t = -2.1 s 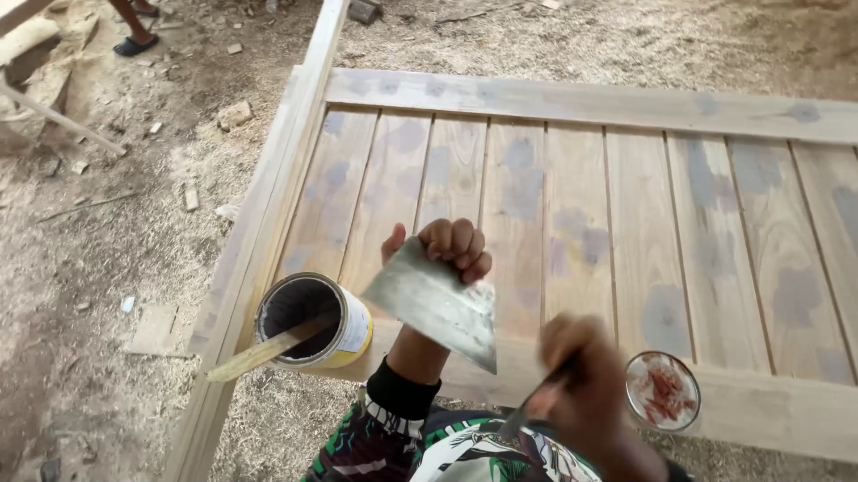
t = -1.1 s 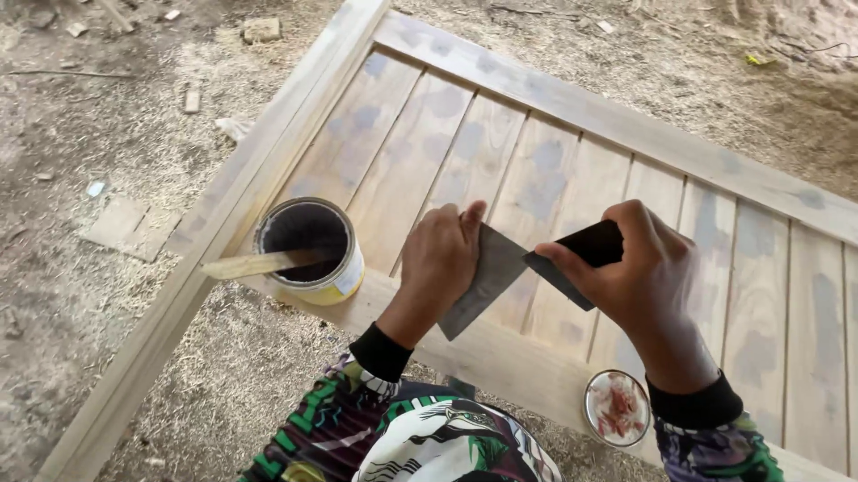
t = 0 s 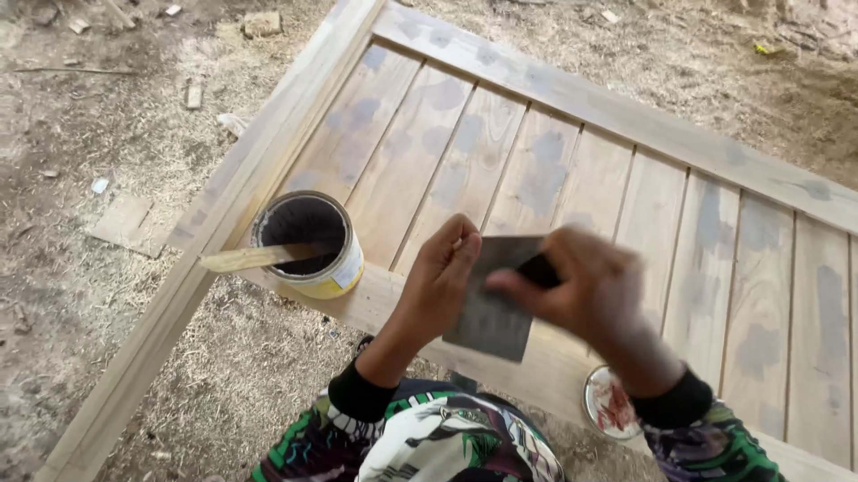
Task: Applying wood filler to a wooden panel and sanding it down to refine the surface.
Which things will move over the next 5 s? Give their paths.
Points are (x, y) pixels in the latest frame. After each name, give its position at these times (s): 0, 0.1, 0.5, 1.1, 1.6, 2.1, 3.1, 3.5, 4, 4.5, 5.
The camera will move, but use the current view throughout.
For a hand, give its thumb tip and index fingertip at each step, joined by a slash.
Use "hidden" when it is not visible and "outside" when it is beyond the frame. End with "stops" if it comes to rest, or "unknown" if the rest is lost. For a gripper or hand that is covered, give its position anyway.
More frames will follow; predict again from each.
large grey metal scraper: (493, 301) (493, 304) (452, 279) (468, 272) (528, 330) (471, 327) (474, 263) (472, 262) (475, 268) (447, 227) (482, 265)
small dark metal scraper: (539, 272) (558, 260) (520, 377) (544, 341) (611, 237) (557, 264) (568, 317) (552, 332) (547, 343) (488, 309) (576, 330)
left hand: (477, 237)/(471, 256) (479, 239)/(474, 259) (415, 223)/(420, 241) (453, 264)/(463, 247) (520, 312)/(528, 292) (466, 312)/(473, 297) (469, 252)/(461, 231) (470, 250)/(464, 228) (471, 256)/(465, 233) (436, 224)/(422, 208) (467, 250)/(472, 239)
right hand: (489, 283)/(549, 264) (506, 256)/(572, 253) (491, 385)/(554, 369) (537, 365)/(544, 350) (629, 191)/(594, 195) (523, 256)/(590, 237) (553, 289)/(600, 289) (532, 308)/(590, 315) (517, 327)/(573, 324) (491, 330)/(495, 318) (565, 360)/(577, 327)

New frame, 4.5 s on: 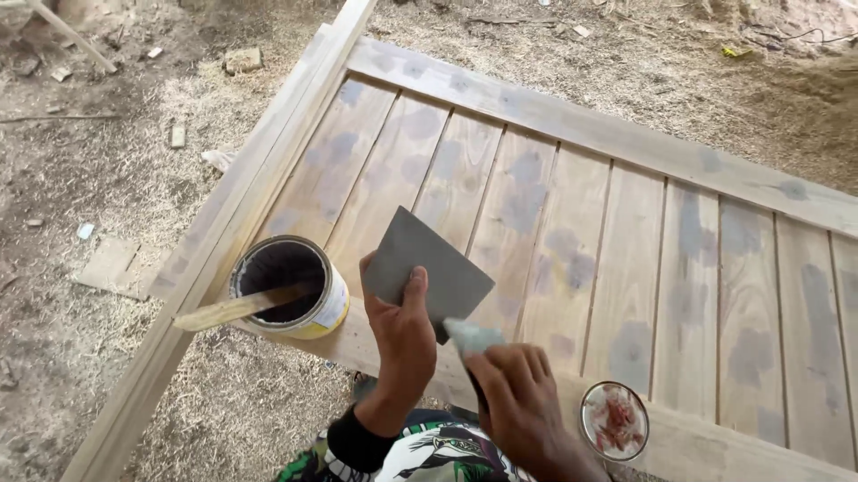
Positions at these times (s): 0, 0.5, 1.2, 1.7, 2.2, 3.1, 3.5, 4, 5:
large grey metal scraper: (426, 270) (466, 304) (449, 335) (347, 373) (313, 428) (300, 380) (308, 376) (302, 369) (216, 324)
small dark metal scraper: (473, 351) (559, 374) (521, 384) (476, 386) (285, 302) (322, 298) (309, 281) (309, 309) hidden
wooden stir stick: (239, 308) (239, 308) (239, 308) (239, 308) (261, 290) (300, 258) (286, 251) (285, 263) hidden
left hand: (416, 269)/(400, 253) (449, 290)/(454, 277) (445, 317)/(453, 296) (343, 371)/(341, 350) (298, 448)/(305, 424) (289, 389)/(293, 383) (303, 386)/(310, 371) (304, 379)/(304, 367) (196, 316)/(207, 304)
right hand: (478, 372)/(481, 360) (551, 405)/(558, 373) (511, 355)/(534, 356) (466, 337)/(482, 350) (215, 316)/(225, 301) (313, 267)/(313, 259) (296, 267)/(296, 255) (299, 255)/(311, 266) unknown

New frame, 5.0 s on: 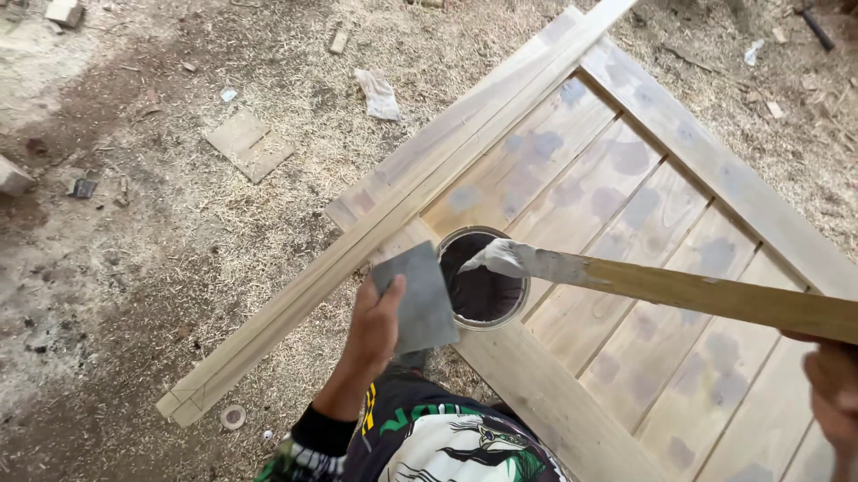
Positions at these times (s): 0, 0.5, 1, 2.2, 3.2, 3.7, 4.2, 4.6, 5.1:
large grey metal scraper: (417, 297) (443, 281) (454, 282) (553, 332) hidden (451, 281) (587, 312) (618, 461) outside
small dark metal scraper: hidden hidden (850, 478) (600, 435) (570, 302) (585, 324) (597, 343) outside outside
wooden stir stick: hidden hidden (665, 327) (538, 281) (538, 281) (538, 281) (538, 281) (538, 281) hidden
left hand: (406, 282)/(413, 272) (427, 256)/(436, 249) (443, 247)/(452, 247) (571, 271)/(570, 249) unknown

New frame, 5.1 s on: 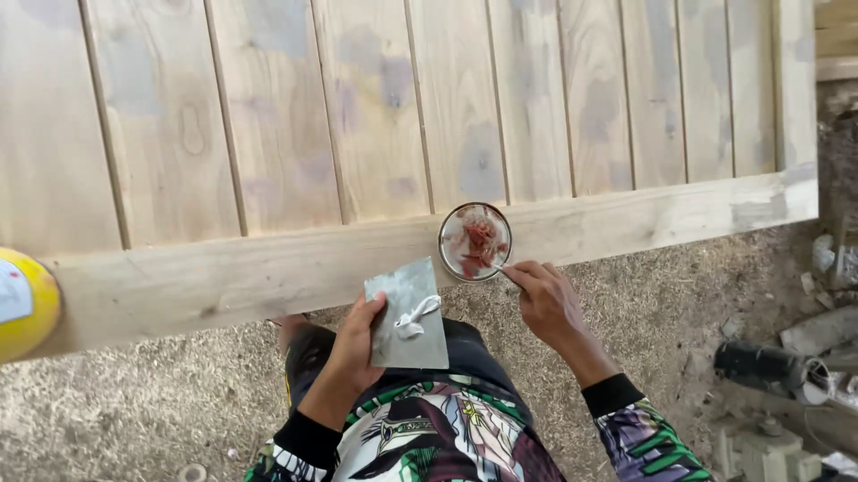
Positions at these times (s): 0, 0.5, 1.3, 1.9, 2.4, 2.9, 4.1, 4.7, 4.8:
large grey metal scraper: (408, 316) (428, 303) (435, 296) (444, 290) (540, 259) (536, 248) (482, 210) (466, 182) (477, 174)
small dark metal scraper: (509, 274) (506, 269) (490, 264) (546, 287) (622, 263) (655, 248) (597, 211) (615, 215) (587, 203)
left hand: (379, 297)/(394, 282) (403, 296)/(412, 286) (411, 286)/(423, 275) (417, 275)/(425, 260) (520, 240)/(535, 211) (503, 205)/(519, 186) (450, 179)/(470, 157) (428, 158)/(446, 133) (430, 153)/(449, 134)
right hand: (524, 286)/(508, 269) (523, 283)/(505, 267) (511, 277)/(491, 266) (550, 286)/(533, 262) (605, 314)/(586, 283) (600, 312)/(582, 269) (564, 290)/(540, 233) (565, 288)/(548, 238) (552, 285)/(535, 248)

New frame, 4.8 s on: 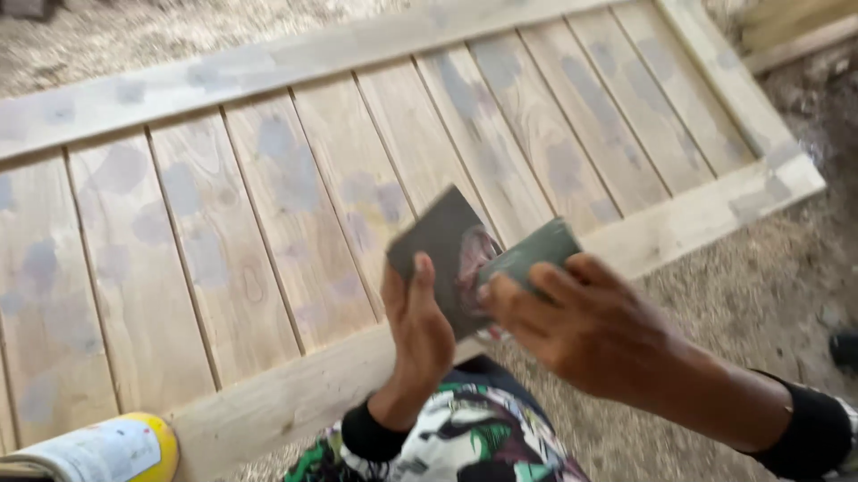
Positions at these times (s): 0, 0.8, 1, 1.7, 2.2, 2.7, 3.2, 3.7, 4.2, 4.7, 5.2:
large grey metal scraper: (449, 262) (439, 263) (434, 254) (455, 252) (466, 288) (511, 330) (533, 359) (618, 389) (736, 385) outside outside
small dark metal scraper: (530, 260) (532, 236) (517, 273) (549, 258) (549, 261) (607, 285) (636, 334) (706, 413) (856, 419) outside outside
left hand: (412, 259)/(423, 242) (407, 255)/(419, 233) (410, 253)/(422, 231) (429, 249)/(445, 238) (438, 275)/(454, 260) (474, 289)/(496, 277) (510, 312)/(528, 299) (597, 333)/(613, 326) (730, 352)/(738, 351) outside outside
right hand: (529, 326)/(503, 302) (521, 300)/(505, 275) (523, 322)/(508, 303) (551, 326)/(523, 289) (540, 321)/(518, 297) (608, 338)/(593, 319) (635, 402)/(606, 368) (713, 402)/(713, 373) outside outside outside

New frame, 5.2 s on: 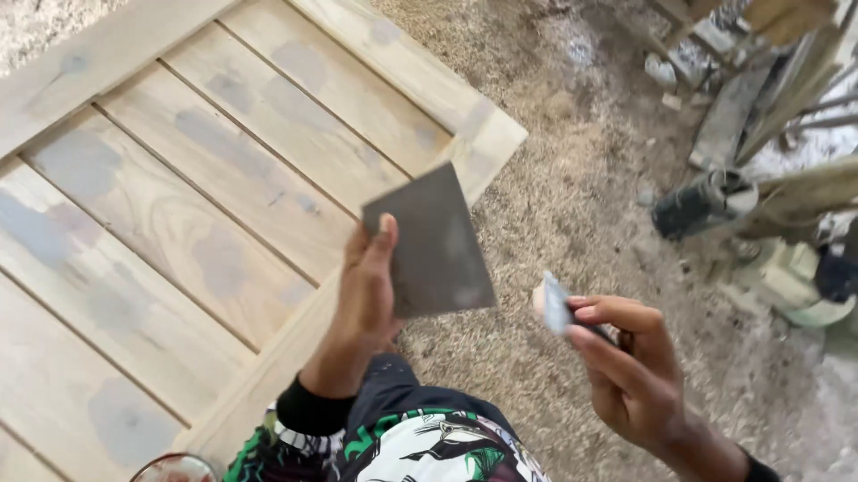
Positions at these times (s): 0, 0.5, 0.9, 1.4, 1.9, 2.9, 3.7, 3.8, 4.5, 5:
large grey metal scraper: (429, 244) (430, 203) (451, 186) (423, 181) (457, 197) (432, 184) (430, 183) (419, 191) (419, 203) (451, 221)
small dark metal scraper: (563, 311) (494, 225) (509, 154) (532, 190) (494, 185) (498, 206) (463, 214) (469, 220) (488, 216) (512, 215)
left hand: (389, 214)/(412, 201) (404, 190)/(413, 179) (432, 179)/(438, 165) (399, 163)/(413, 153) (424, 169)/(447, 164) (382, 168)/(404, 153) (406, 170)/(428, 160) (389, 168)/(414, 168) (387, 184)/(402, 178) (431, 197)/(447, 192)
right hand: (560, 357)/(551, 332) (498, 245)/(492, 235) (544, 175)/(499, 166) (555, 226)/(516, 217) (518, 221)/(479, 208) (494, 223)/(491, 205) (482, 247)/(448, 235) (488, 256)/(450, 242) (498, 231)/(480, 218) (530, 256)/(497, 246)

